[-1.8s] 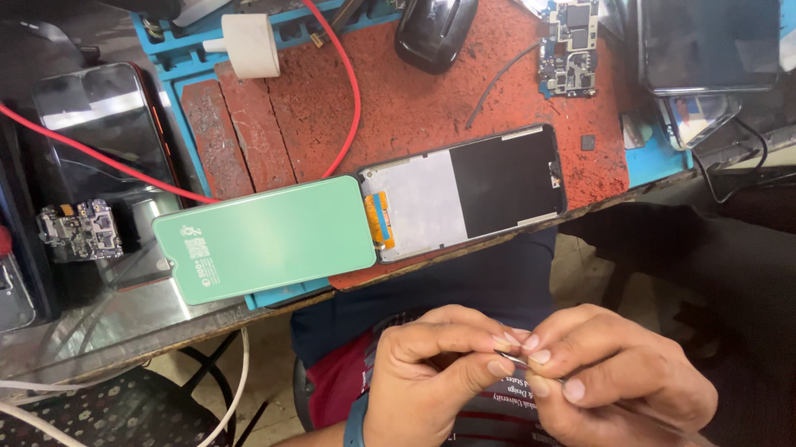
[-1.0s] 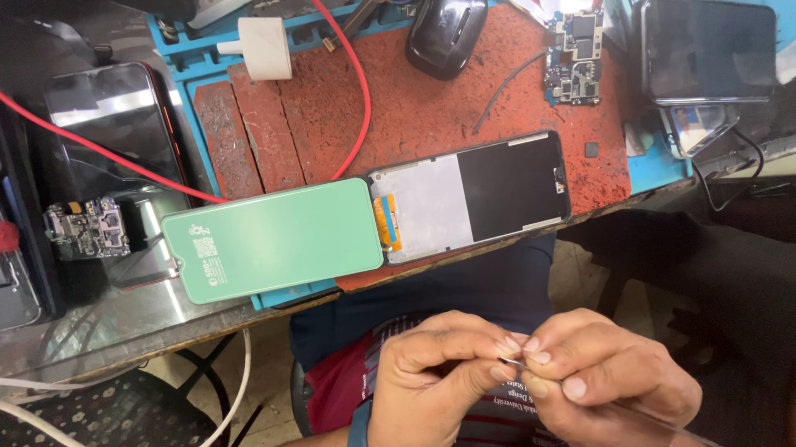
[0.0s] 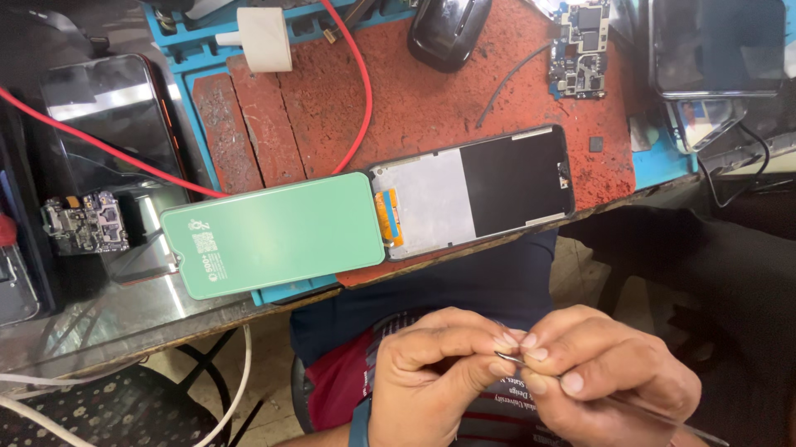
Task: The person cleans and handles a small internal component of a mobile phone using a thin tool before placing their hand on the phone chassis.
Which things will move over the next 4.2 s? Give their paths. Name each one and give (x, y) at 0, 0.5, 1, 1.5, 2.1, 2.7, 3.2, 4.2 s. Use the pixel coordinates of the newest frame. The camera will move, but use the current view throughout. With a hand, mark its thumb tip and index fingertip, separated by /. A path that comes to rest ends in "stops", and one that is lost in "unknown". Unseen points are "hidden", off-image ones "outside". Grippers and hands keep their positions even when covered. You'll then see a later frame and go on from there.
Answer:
thin metal blade tool: (597, 394) (602, 402) (601, 401) (604, 403) (606, 402) (661, 382) (632, 386) (596, 397)
tiny dark phone component: (498, 353) (502, 357) (501, 355) (500, 354) (497, 347) (498, 345) (531, 363) (517, 353)
left hand: (509, 364)/(507, 350) (512, 365)/(508, 354) (511, 365)/(510, 353) (511, 365)/(507, 353) (498, 356)/(502, 347) (498, 354)/(502, 341) (521, 373)/(524, 358) (507, 359)/(509, 344)
right hand: (532, 377)/(575, 380) (533, 383)/(578, 386) (531, 382)/(577, 387) (536, 381)/(580, 388) (542, 375)/(582, 389) (667, 361)/(647, 334) (542, 372)/(566, 356) (562, 381)/(606, 397)

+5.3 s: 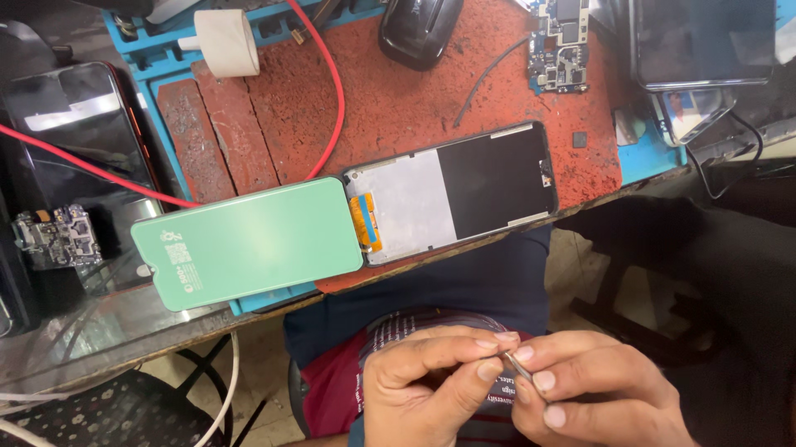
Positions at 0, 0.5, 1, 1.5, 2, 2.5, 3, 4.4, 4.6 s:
right hand: (506, 399)/(551, 406) (505, 389)/(549, 402) (496, 378)/(541, 397) (501, 383)/(545, 399) (495, 381)/(543, 399) (498, 379)/(545, 398) (500, 383)/(542, 398) (499, 404)/(543, 402) (510, 398)/(558, 404)

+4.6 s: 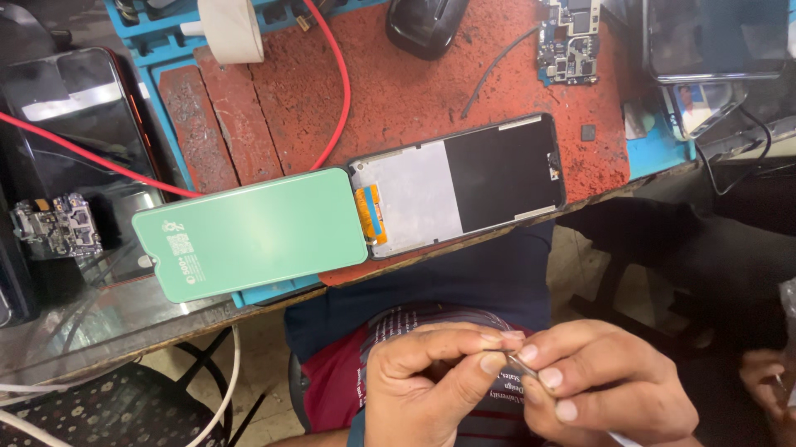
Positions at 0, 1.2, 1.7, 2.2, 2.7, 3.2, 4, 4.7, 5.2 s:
thin metal blade tool: (555, 397) (544, 396) (543, 398) (548, 402) (548, 403) (550, 407) (548, 407) (556, 414) (556, 415)
tiny dark phone component: (501, 350) (500, 352) (499, 353) (503, 357) (503, 359) (504, 361) (504, 360) (508, 369) (507, 370)
left hand: (496, 363)/(493, 347) (497, 366)/(494, 352) (494, 366)/(492, 353) (496, 369)/(495, 354) (499, 370)/(499, 357) (497, 373)/(498, 360) (499, 373)/(499, 358) (503, 383)/(500, 370) (503, 384)/(503, 368)
right hand: (514, 394)/(563, 400) (520, 416)/(554, 403) (502, 399)/(550, 406) (513, 414)/(559, 412) (508, 406)/(553, 407) (518, 416)/(560, 412) (515, 418)/(555, 412) (530, 420)/(569, 418) (533, 427)/(563, 419)

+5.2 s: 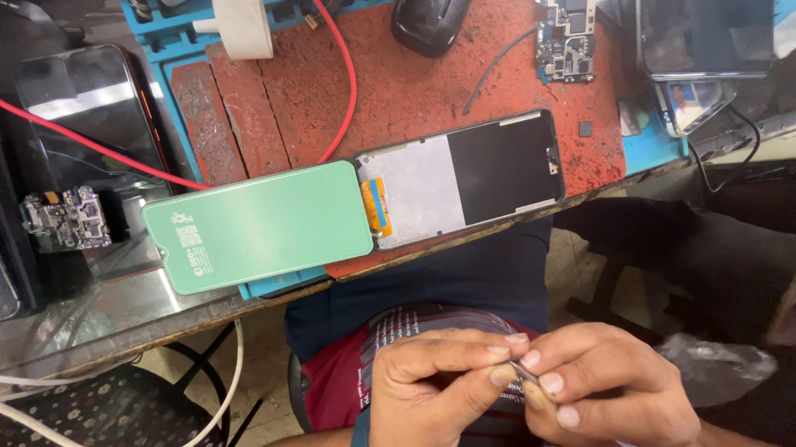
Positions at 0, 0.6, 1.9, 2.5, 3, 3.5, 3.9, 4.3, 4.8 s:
thin metal blade tool: (557, 404) (613, 378) hidden hidden hidden outside (787, 329) (753, 303) (622, 349)
tiny dark phone component: (509, 361) hidden hidden hidden hidden hidden hidden (543, 283) (548, 304)
smartphone in yellowed clear case: (740, 354) (740, 354) outside outside outside outside hidden hidden hidden
left hand: (506, 375)/(505, 360) (480, 348)/(485, 334) (511, 312)/(516, 305) (520, 322)/(528, 314) (530, 320)/(535, 312) (546, 305)/(555, 296) (545, 312)/(549, 298) (541, 301)/(534, 253) (537, 319)/(539, 284)
right hand: (535, 417)/(564, 406) (559, 350)/(601, 362) outside outside outside outside/(793, 285) outside outside/(745, 302) (584, 338)/(638, 347)

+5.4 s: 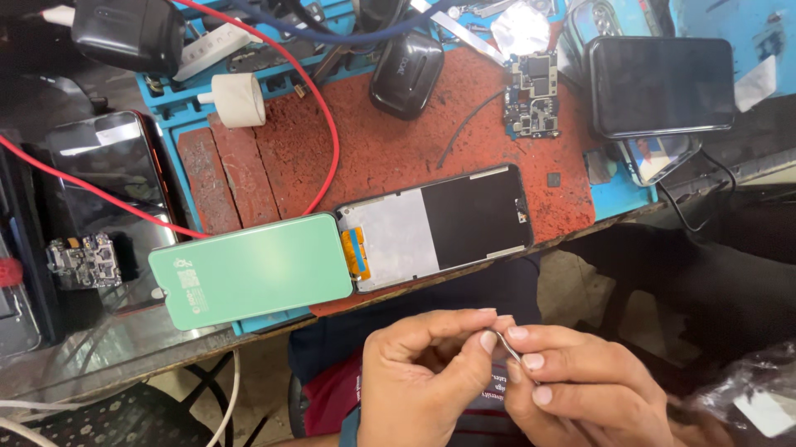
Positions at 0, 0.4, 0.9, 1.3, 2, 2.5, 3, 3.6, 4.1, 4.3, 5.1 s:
thin metal blade tool: (532, 380) (521, 369) (518, 372) (514, 374) (515, 376) (550, 385) (543, 383) (540, 384) (525, 380) (526, 386) (541, 381)
tiny dark phone component: (493, 329) (483, 324) (483, 327) (482, 327) (482, 330) (482, 330) (480, 330) (476, 329) (473, 329) (453, 328) (481, 322)
left hand: (485, 341)/(493, 319) (486, 336)/(476, 286) (487, 341)/(476, 308) (485, 342)/(481, 315) (487, 346)/(481, 322) (488, 347)/(482, 317) (487, 346)/(481, 317) (483, 344)/(476, 314) (477, 343)/(471, 308) (453, 340)/(448, 310) (478, 336)/(480, 318)
right hand: (504, 370)/(547, 384) (491, 366)/(534, 373) (487, 379)/(531, 374) (486, 392)/(521, 384) (484, 376)/(521, 379) (500, 357)/(540, 370) (490, 364)/(529, 369) (489, 372)/(526, 370) (555, 411)/(524, 378) (475, 377)/(502, 374) (489, 359)/(524, 366)

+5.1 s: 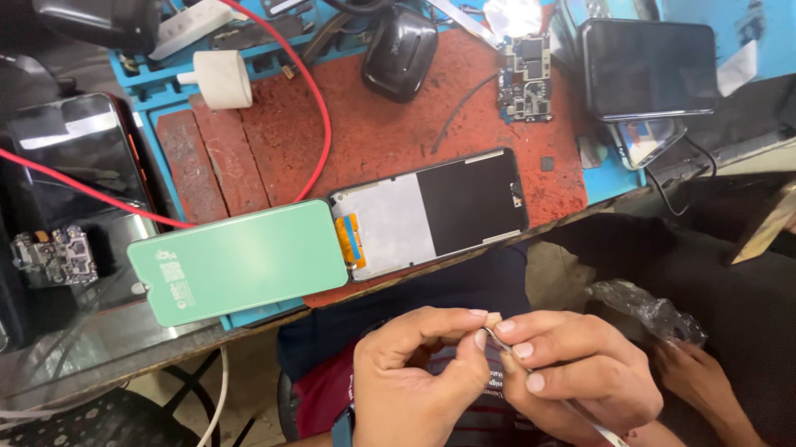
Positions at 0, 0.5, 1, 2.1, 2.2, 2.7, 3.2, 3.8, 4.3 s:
thin metal blade tool: (550, 387) (548, 387) (546, 386) (559, 389) (559, 389) (555, 391) (564, 389) (530, 396) (562, 394)
tiny dark phone component: (485, 327) (479, 327) (475, 327) (475, 332) (476, 332) (471, 333) (472, 336) (470, 335) (474, 342)
left hand: (482, 341)/(484, 322) (480, 344)/(473, 299) (477, 346)/(470, 301) (480, 350)/(471, 306) (480, 350)/(471, 306) (475, 352)/(467, 309) (477, 353)/(469, 312) (474, 353)/(467, 310) (478, 360)/(470, 315)
right hand: (495, 365)/(533, 373) (497, 370)/(533, 372) (517, 390)/(533, 372) (503, 364)/(542, 374) (500, 363)/(541, 372) (497, 374)/(536, 377) (508, 366)/(544, 377) (489, 397)/(521, 388) (503, 372)/(546, 384)

